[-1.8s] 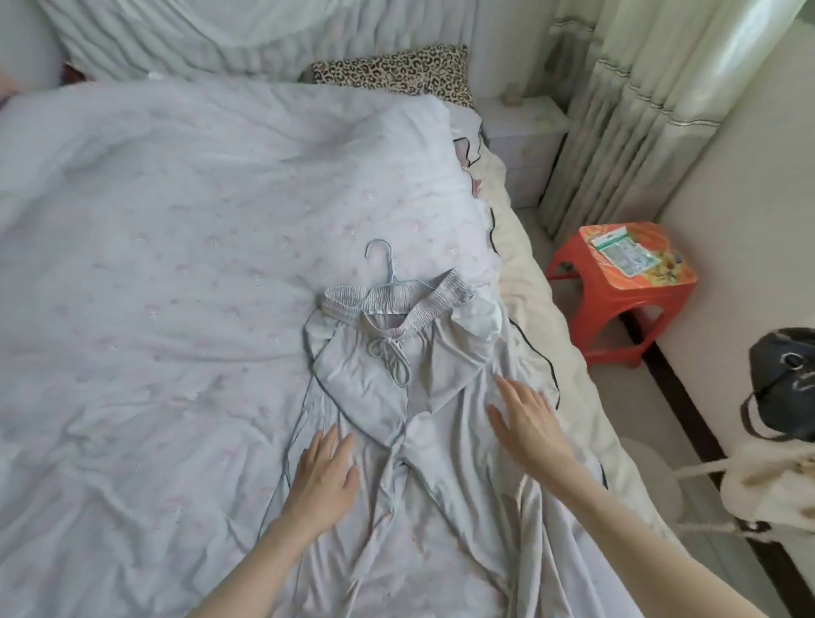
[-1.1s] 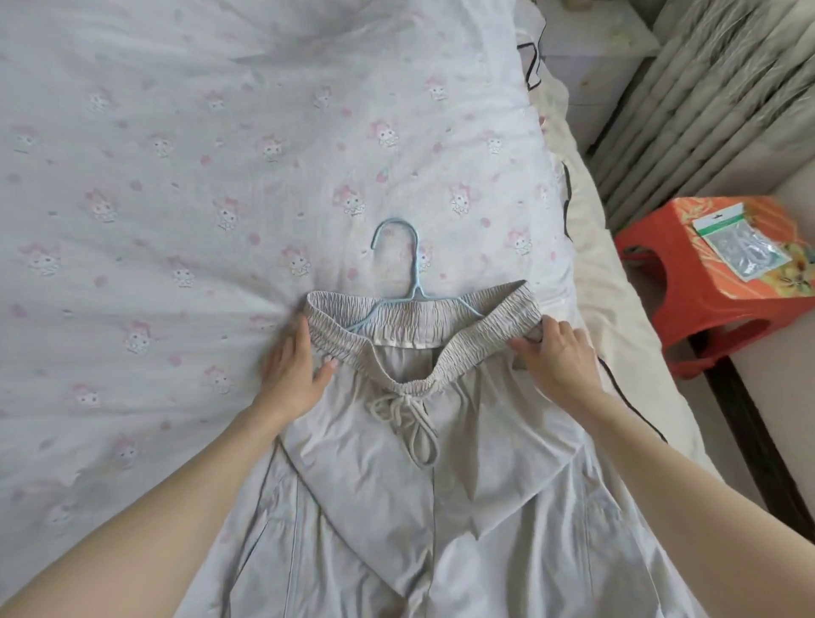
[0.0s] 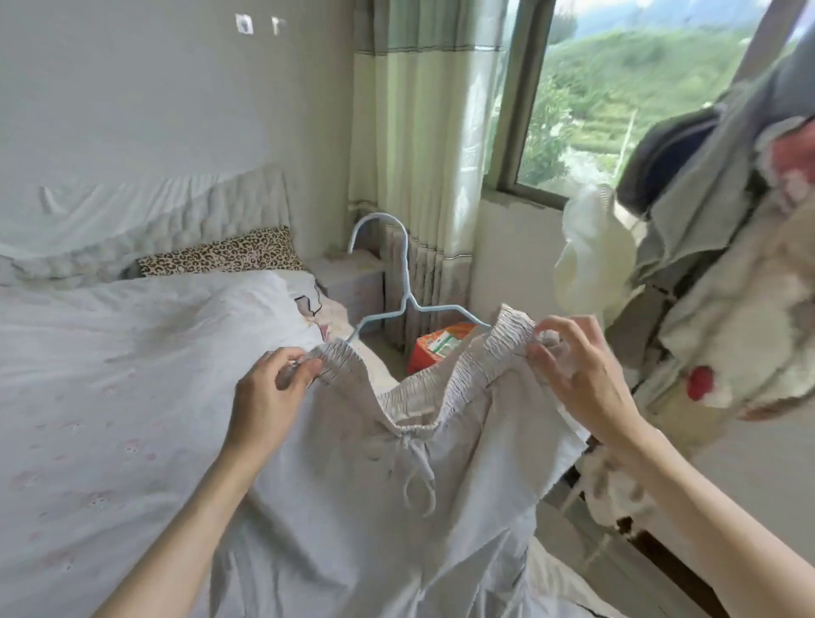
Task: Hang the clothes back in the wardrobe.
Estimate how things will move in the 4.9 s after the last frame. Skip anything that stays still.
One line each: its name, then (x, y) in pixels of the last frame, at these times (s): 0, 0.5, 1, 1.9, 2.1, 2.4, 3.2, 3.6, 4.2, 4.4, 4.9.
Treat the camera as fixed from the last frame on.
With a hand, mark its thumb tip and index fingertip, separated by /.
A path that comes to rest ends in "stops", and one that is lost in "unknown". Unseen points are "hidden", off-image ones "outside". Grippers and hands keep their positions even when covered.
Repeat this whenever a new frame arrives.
light grey drawstring pants on blue hanger: (407, 497) outside hidden hidden hidden hidden hidden hidden hidden hidden hidden
left hand: (317, 365)/(309, 361) outside unknown

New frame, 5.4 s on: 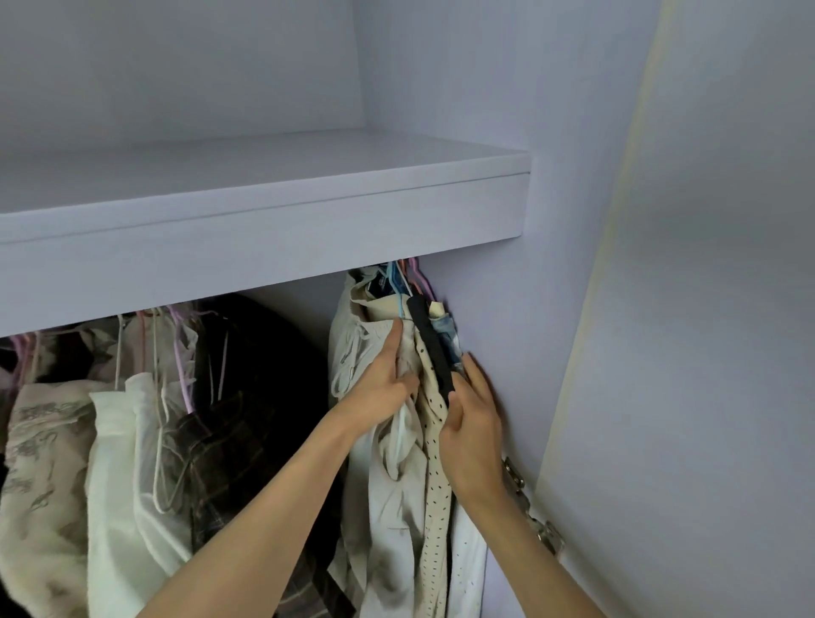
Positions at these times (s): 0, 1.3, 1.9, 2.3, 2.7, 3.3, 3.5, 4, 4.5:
light grey drawstring pants on blue hanger: (386, 465) (394, 387) stops
brown plaid garment: (229, 465) (263, 581) (256, 584) (322, 549) (352, 522) (330, 524) (349, 516) (351, 447) (351, 447)
white shirt: (127, 497) (164, 559) (178, 572) (246, 538) (262, 521) (252, 523) (267, 517) (266, 423) (266, 423)
cream floral garment: (45, 491) (45, 491) (45, 491) (45, 491) (45, 491) (45, 491) (45, 491) (35, 599) (36, 597)
left hand: (412, 379)/(398, 321) (175, 470)/(146, 421) (169, 468)/(142, 429) (248, 446)/(232, 410) (195, 407)/(175, 398) (209, 380)/(201, 343) (201, 406)/(196, 367) (1, 504)/outside (10, 524)/outside
right hand: (458, 398)/(444, 367) (196, 449)/(201, 412) (185, 457)/(195, 419) (251, 441)/(250, 409) (238, 360)/(244, 339) (217, 337)/(216, 307) (224, 358)/(227, 320) (13, 423)/(62, 378) outside

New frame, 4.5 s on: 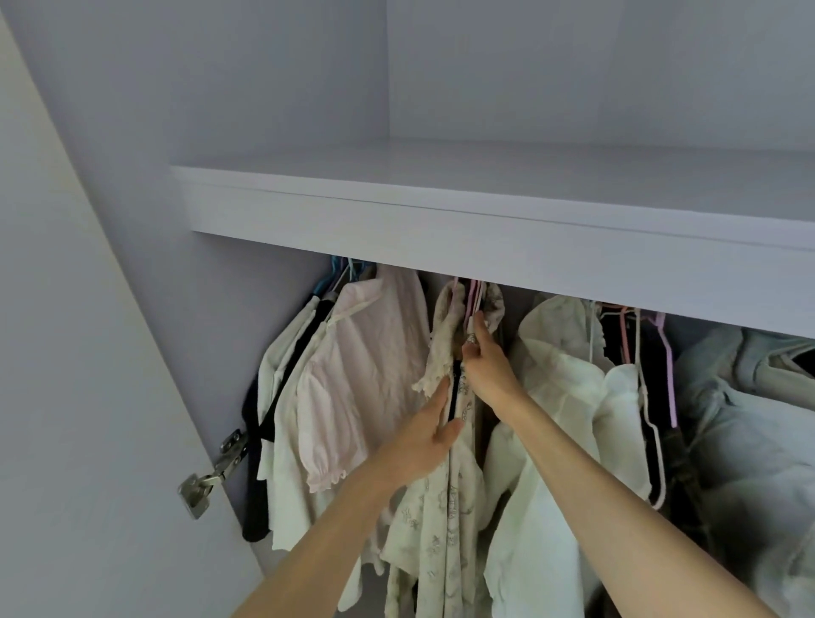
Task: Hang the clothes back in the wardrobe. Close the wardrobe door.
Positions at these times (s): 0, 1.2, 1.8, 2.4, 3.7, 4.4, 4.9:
left wardrobe door with black handle: (83, 408) (83, 408) (83, 408) (83, 408) outside (193, 99) (175, 68)
left hand: (465, 416)/(449, 371) (307, 401)/(308, 355) (255, 524)/(263, 468) unknown
right hand: (469, 343)/(478, 305) (348, 283)/(357, 283) (322, 435)/(337, 379) unknown

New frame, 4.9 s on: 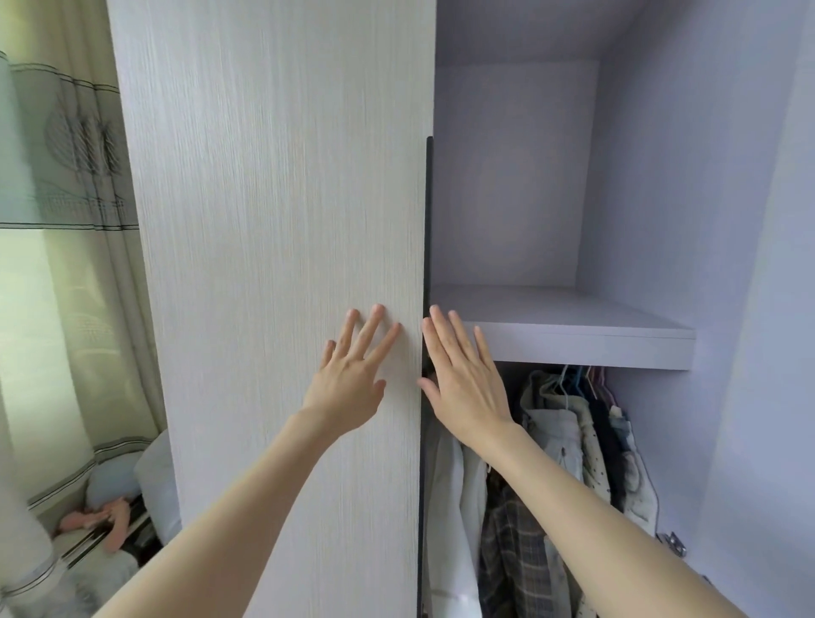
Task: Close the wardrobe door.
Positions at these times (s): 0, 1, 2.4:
left wardrobe door with black handle: (287, 293) (424, 487) (424, 487)
right wardrobe door: (770, 370) outside (609, 356)
left hand: (384, 374)/(391, 314) outside (468, 487)/(420, 380)

